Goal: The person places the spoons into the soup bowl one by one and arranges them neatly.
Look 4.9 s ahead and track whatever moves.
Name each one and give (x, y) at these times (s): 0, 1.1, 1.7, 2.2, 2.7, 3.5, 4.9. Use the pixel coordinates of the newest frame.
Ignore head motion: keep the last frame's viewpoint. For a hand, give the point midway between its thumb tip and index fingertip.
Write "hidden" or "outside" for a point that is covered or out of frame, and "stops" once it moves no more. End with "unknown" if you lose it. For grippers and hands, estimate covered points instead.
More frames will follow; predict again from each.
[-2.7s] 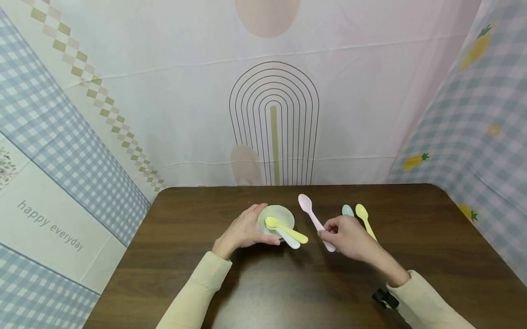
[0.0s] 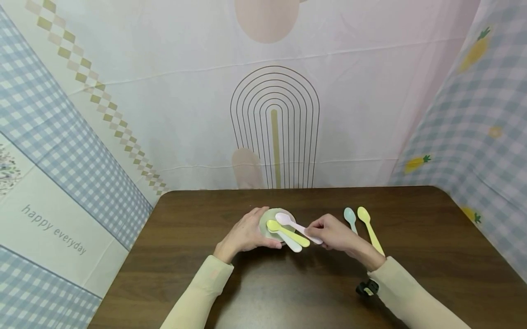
right hand: (306, 235) (302, 235) (300, 234) (298, 234) (298, 233) (303, 231) (337, 236)

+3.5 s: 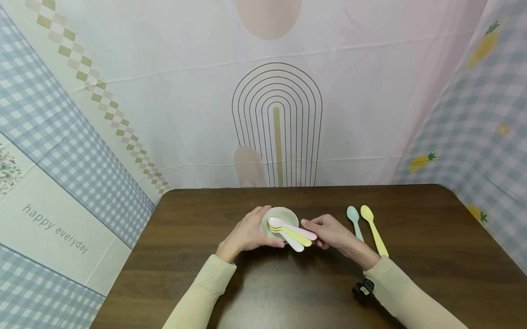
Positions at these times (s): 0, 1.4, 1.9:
right hand: (305, 230) (339, 235) (353, 240)

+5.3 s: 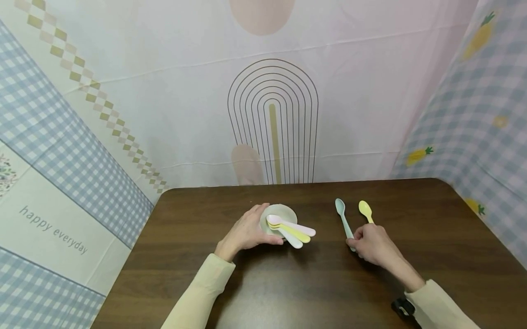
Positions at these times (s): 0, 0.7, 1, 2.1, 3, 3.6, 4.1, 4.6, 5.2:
light blue plastic spoon: (346, 224) (342, 223) (340, 223) (333, 223) (323, 222) (317, 222) (309, 220) (300, 221) (294, 221)
right hand: (353, 245) (348, 245) (347, 245) (342, 245) (335, 241) (332, 237) (327, 231) (318, 229) (312, 227)

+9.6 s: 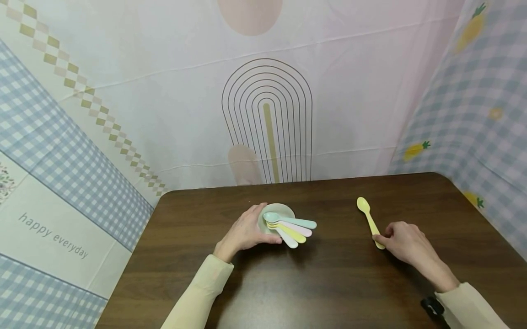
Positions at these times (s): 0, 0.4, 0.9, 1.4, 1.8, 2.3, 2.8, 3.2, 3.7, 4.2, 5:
yellow plastic spoon: (371, 222) (371, 222) (369, 221) (369, 220) (367, 219) (365, 217) (363, 214) (361, 212) (355, 211) (350, 211) (343, 214)
right hand: (381, 238) (381, 243) (382, 244) (383, 243) (380, 241) (378, 238) (375, 232) (373, 230) (369, 228) (365, 228) (360, 229)

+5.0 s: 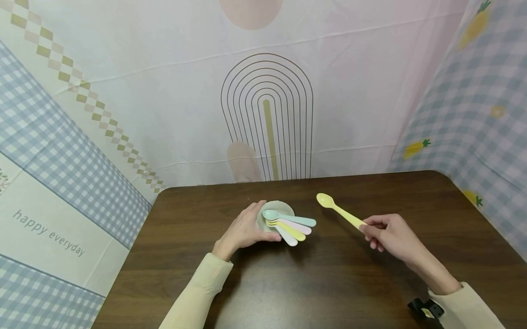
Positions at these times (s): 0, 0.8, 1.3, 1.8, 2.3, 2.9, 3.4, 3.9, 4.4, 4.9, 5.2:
yellow plastic spoon: (343, 212) (338, 217) (337, 219) (335, 219) (330, 218) (318, 215) (310, 213) (308, 214) (303, 213) (299, 213) (297, 214)
right hand: (360, 227) (357, 228) (356, 229) (354, 230) (351, 227) (341, 222) (331, 218) (329, 217) (325, 217) (319, 217) (317, 218)

